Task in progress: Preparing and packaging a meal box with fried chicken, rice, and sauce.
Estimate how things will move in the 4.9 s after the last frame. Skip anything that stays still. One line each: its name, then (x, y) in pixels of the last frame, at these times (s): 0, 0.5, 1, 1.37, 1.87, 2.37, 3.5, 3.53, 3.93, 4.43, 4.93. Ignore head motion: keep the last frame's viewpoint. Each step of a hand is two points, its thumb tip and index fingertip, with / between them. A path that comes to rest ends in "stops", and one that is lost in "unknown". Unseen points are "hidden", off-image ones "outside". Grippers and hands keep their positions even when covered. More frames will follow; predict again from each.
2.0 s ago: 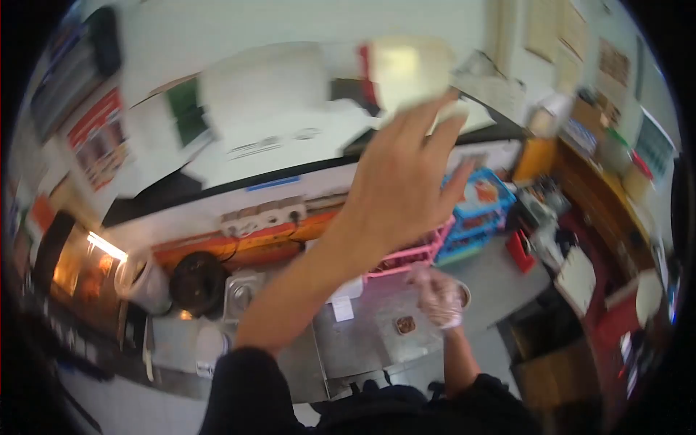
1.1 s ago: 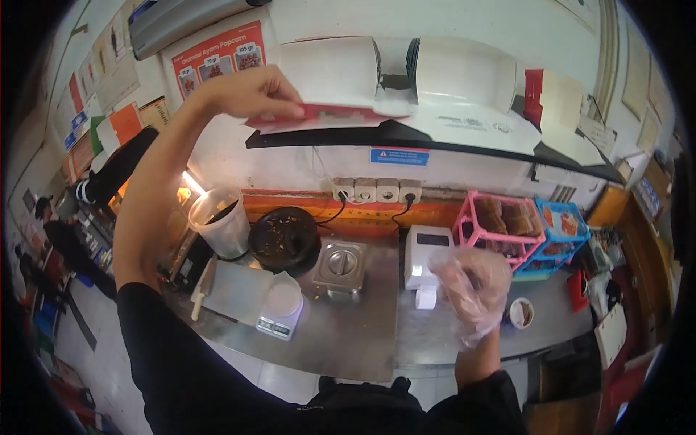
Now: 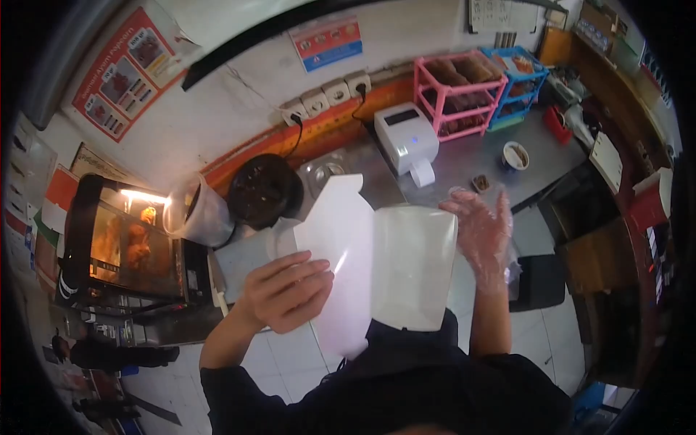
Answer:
red and white paper meal box: (375, 266) (375, 259) (374, 245) stops
fried chicken piece: hidden hidden hidden hidden hidden hidden hidden hidden (111, 290) (103, 305) (107, 329)
left hand: (322, 285)/(325, 289) (348, 261)/(350, 259) (334, 293)/(334, 286) (303, 363)/(275, 358) (217, 407)/(213, 405) (120, 348)/(117, 342) (147, 361)/(149, 356) (145, 363)/(148, 358) (133, 357)/(133, 348) (129, 359)/(129, 351) (121, 367)/(120, 366)
right hand: (498, 193)/(459, 192) (412, 241)/(417, 229) (397, 230)/(414, 218) (220, 358)/(225, 290) (161, 381)/(162, 372) (137, 324)/(146, 337) (105, 301)/(106, 292) (105, 298)/(107, 289) (110, 284)/(115, 280) (110, 305)/(109, 299) (120, 333)/(123, 330)

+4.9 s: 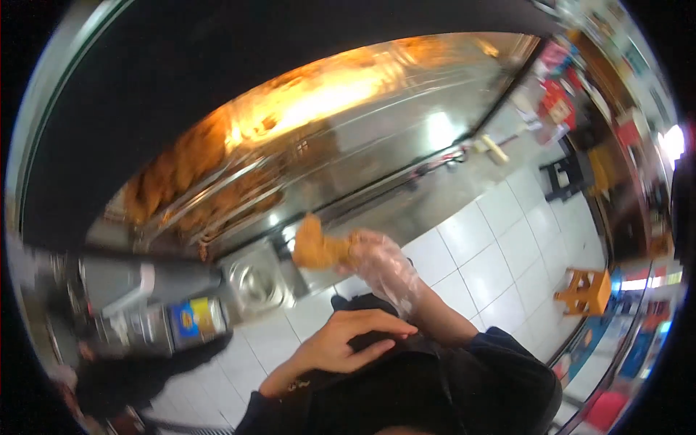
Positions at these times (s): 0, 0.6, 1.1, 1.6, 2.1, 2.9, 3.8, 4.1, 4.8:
fried chicken piece: (319, 247) (506, 87) (477, 63) stops
sliding glass warmer door: (364, 147) (355, 120) hidden hidden hidden hidden hidden hidden hidden
left hand: (389, 350)/(411, 334) (396, 120)/(360, 118) (430, 105)/(406, 95) (502, 232)/(498, 218) (511, 365)/(510, 364) unknown
right hand: (364, 243)/(351, 237) (512, 93)/(504, 95) (500, 123)/(495, 126) (470, 356)/(466, 359) (426, 398)/(423, 396) (405, 431)/(403, 430) unknown

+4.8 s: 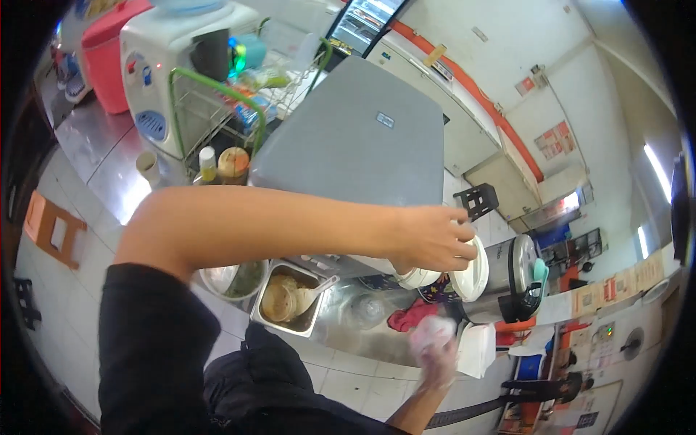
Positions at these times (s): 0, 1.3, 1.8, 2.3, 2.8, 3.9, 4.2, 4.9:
left hand: (421, 259)/(451, 257) outside outside unknown
right hand: (431, 338)/(432, 323) (61, 364)/(60, 361) unknown

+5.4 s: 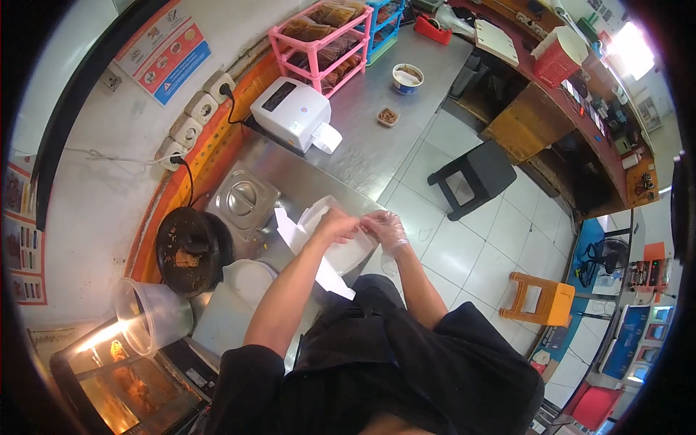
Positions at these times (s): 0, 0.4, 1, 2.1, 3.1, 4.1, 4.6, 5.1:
right hand: (364, 221)/(364, 220) (365, 225)/(365, 230) (367, 221)/(367, 223) (368, 252)/(365, 247) (362, 258)/(361, 253) (358, 263)/(357, 256) (358, 264)/(357, 258) (358, 264)/(358, 262)

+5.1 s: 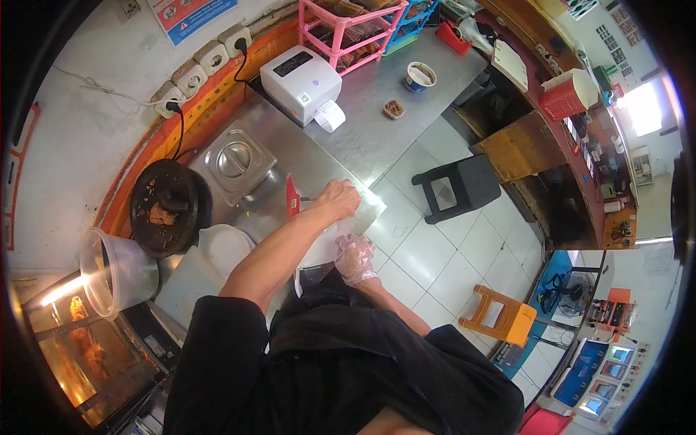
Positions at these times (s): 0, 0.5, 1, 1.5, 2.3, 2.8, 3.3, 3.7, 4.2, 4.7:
red and white paper meal box: (320, 235) (319, 236) (319, 236) (320, 235) (319, 233) (212, 256) stops
yellowish sachet: hidden hidden hidden hidden hidden hidden hidden (110, 280) (103, 279) (86, 289)
left hand: (351, 217)/(347, 209) (351, 217)/(347, 210) (350, 213)/(346, 208) (350, 216)/(347, 208) (346, 210)/(346, 204) (231, 267)/(225, 255) (208, 340)/(197, 329) (187, 363)/(179, 355) (172, 353)/(165, 345) (146, 356)/(137, 349)
right hand: (340, 248)/(341, 246) (339, 248)/(340, 250) (338, 250)/(339, 250) (339, 251)/(338, 249) (367, 247)/(365, 246) (468, 203)/(463, 205) (103, 281)/(100, 274) (104, 283)/(104, 278) (94, 275)/(96, 271) (76, 280)/(78, 277)

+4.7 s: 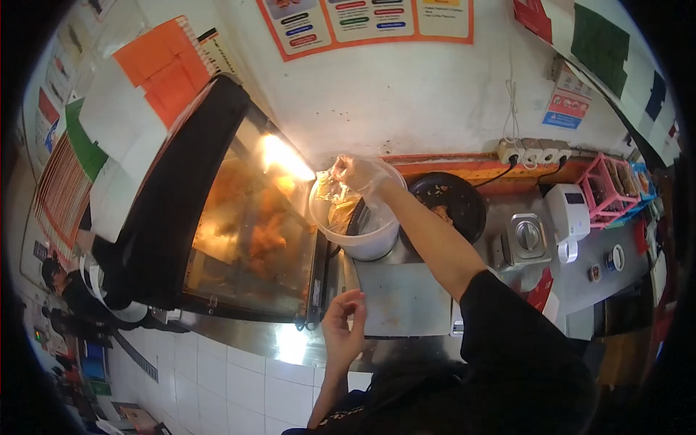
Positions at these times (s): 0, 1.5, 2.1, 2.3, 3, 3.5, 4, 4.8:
red and white paper meal box: (542, 296) (562, 313) (536, 274) stops
black stone pestle: (462, 210) (462, 210) (460, 209) (462, 208) (439, 176) (465, 202) hidden hidden
left hand: (364, 305)/(359, 291) (520, 344)/(520, 326) (430, 346)/(422, 330) (378, 346)/(374, 335) (363, 348)/(360, 337) (370, 339)/(367, 328) (374, 329)/(371, 317) (378, 328)/(376, 315)
right hand: (338, 173)/(339, 174) (531, 318)/(537, 310) (465, 226)/(463, 196) (465, 217)/(473, 196) (434, 181)/(455, 177) (453, 201)/(469, 209) (428, 198)/(446, 206) (462, 235)/(420, 225)

